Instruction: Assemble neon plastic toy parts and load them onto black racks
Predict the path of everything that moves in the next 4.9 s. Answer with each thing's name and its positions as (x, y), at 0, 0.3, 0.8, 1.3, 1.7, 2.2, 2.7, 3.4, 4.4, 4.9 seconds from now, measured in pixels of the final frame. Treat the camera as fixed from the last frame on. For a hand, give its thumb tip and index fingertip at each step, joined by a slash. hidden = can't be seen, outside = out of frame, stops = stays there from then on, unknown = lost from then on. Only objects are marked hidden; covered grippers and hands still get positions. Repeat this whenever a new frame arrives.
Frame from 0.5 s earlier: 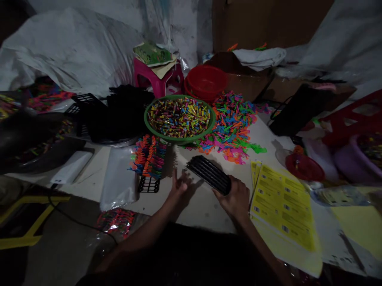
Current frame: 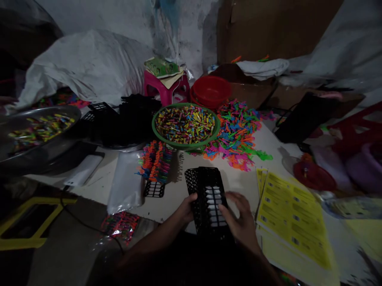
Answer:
stack of black plastic racks: (207, 201) (220, 209) (303, 223) (302, 218) stops
right hand: (217, 207)/(219, 195) (227, 211)/(226, 197) (302, 202)/(318, 202) unknown

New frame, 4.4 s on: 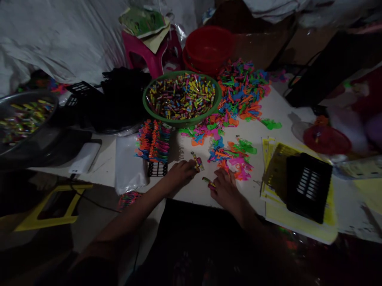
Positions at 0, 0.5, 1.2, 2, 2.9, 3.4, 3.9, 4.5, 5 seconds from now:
orange and pink toy gun: hidden hidden (237, 171) (227, 180) (220, 176) (235, 182) (232, 183) (270, 160) (270, 160)
pink and green toy gun: hidden hidden hidden hidden hidden hidden hidden (234, 175) (250, 191)
left hand: (190, 177)/(197, 171) (202, 181)/(203, 179) (210, 177)/(211, 181) (224, 185)/(221, 184) (226, 188)/(224, 193) (224, 188)/(221, 178) (223, 197)/(225, 185) (217, 189)/(215, 179) (219, 187)/(218, 181)
right hand: (212, 186)/(213, 184) (213, 186)/(213, 179) (238, 173)/(247, 175) (244, 186)/(239, 180) (223, 185)/(223, 179) (234, 181)/(234, 184) (227, 185)/(227, 187) (223, 188)/(229, 169) (248, 190)/(246, 192)

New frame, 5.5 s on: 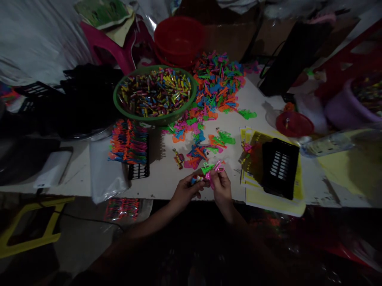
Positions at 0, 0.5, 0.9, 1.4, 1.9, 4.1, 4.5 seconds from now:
pink and green toy gun: (212, 170) (210, 172) (198, 166) (120, 177) (126, 166) (131, 164) (131, 164)
pink and orange toy gun: hidden hidden hidden hidden hidden (204, 167) (212, 174)
left hand: (205, 183)/(205, 176) (204, 185)/(203, 179) (194, 180)/(196, 173) (124, 185)/(125, 182) (124, 171)/(125, 168) (195, 172)/(196, 169) (206, 182)/(204, 173)
right hand: (212, 171)/(212, 175) (209, 174)/(208, 177) (195, 169)/(196, 171) (155, 188)/(153, 189) (145, 177)/(145, 173) (203, 167)/(207, 170) (217, 165)/(205, 163)

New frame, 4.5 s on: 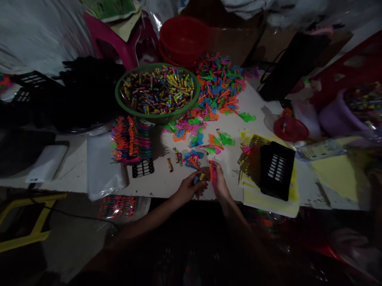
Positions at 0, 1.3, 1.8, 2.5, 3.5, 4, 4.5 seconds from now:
pink and orange toy gun: (213, 174) (232, 170) stops
blue and orange toy gun: (192, 162) (192, 162) (189, 175) (203, 171) (204, 172) (228, 159) (228, 159)
blue and pink toy gun: hidden hidden (192, 155) (192, 155) (192, 155) (191, 156) (201, 173)
left hand: (207, 182)/(204, 172) (187, 173)/(186, 168) (189, 170)/(188, 169) (197, 176)/(197, 173) (197, 181)/(199, 178) (172, 168)/(173, 169) (177, 159)/(177, 153)
right hand: (218, 165)/(206, 163) (223, 158)/(232, 154) (189, 182)/(189, 182) (201, 170)/(201, 173) (205, 172)/(203, 175) (191, 161)/(189, 155) (204, 171)/(204, 162)

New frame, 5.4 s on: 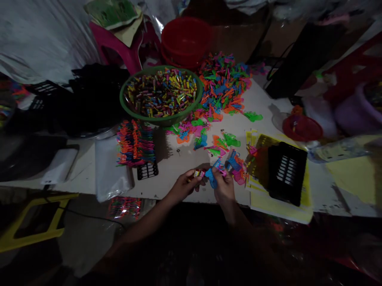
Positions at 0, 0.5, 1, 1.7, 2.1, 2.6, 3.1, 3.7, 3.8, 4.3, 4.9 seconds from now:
blue and pink toy gun: (214, 172) (217, 174) (230, 160) (230, 160) (230, 160) (230, 160) hidden hidden hidden hidden hidden
pink and green toy gun: (216, 151) (216, 151) (216, 151) (209, 184) (215, 177) (215, 179) (224, 169) (232, 160) (232, 160) (232, 160) hidden
blue and green toy gun: (201, 141) (201, 141) (201, 141) (201, 141) (201, 141) (201, 141) (201, 141) (203, 189) (205, 190) (212, 175) (208, 170)
left hand: (202, 177)/(205, 173) (205, 181)/(210, 178) (200, 176)/(199, 170) (190, 169)/(191, 166) (206, 180)/(208, 175) (206, 183)/(209, 176) (192, 172)/(190, 163) (190, 173)/(189, 167) (195, 173)/(195, 168) (193, 178)/(192, 174) (202, 181)/(201, 176)
right hand: (214, 168)/(213, 168) (218, 170)/(217, 170) (230, 159)/(232, 162) (207, 189)/(206, 187) (216, 172)/(213, 172) (212, 174)/(209, 175) (227, 144)/(234, 136) (199, 205)/(200, 187) (199, 204)/(203, 187) (204, 183)/(212, 174) (208, 169)/(213, 170)

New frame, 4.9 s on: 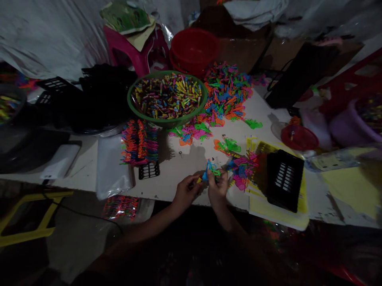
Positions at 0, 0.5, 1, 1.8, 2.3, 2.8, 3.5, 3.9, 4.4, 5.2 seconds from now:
left hand: (204, 183)/(203, 178) (206, 180)/(204, 176) (204, 183)/(204, 178) (193, 170)/(195, 159) (194, 169)/(192, 158) (196, 168)/(195, 164) (189, 166)/(189, 159) (208, 173)/(212, 171) (203, 169)/(204, 165) (196, 180)/(197, 179)
right hand: (210, 171)/(214, 173) (215, 171)/(221, 168) (212, 177)/(216, 172) (227, 163)/(234, 153) (197, 98)/(200, 86) (176, 94)/(176, 86) (202, 155)/(205, 148) (198, 175)/(199, 163) (200, 171)/(201, 157) (202, 146)/(202, 139)

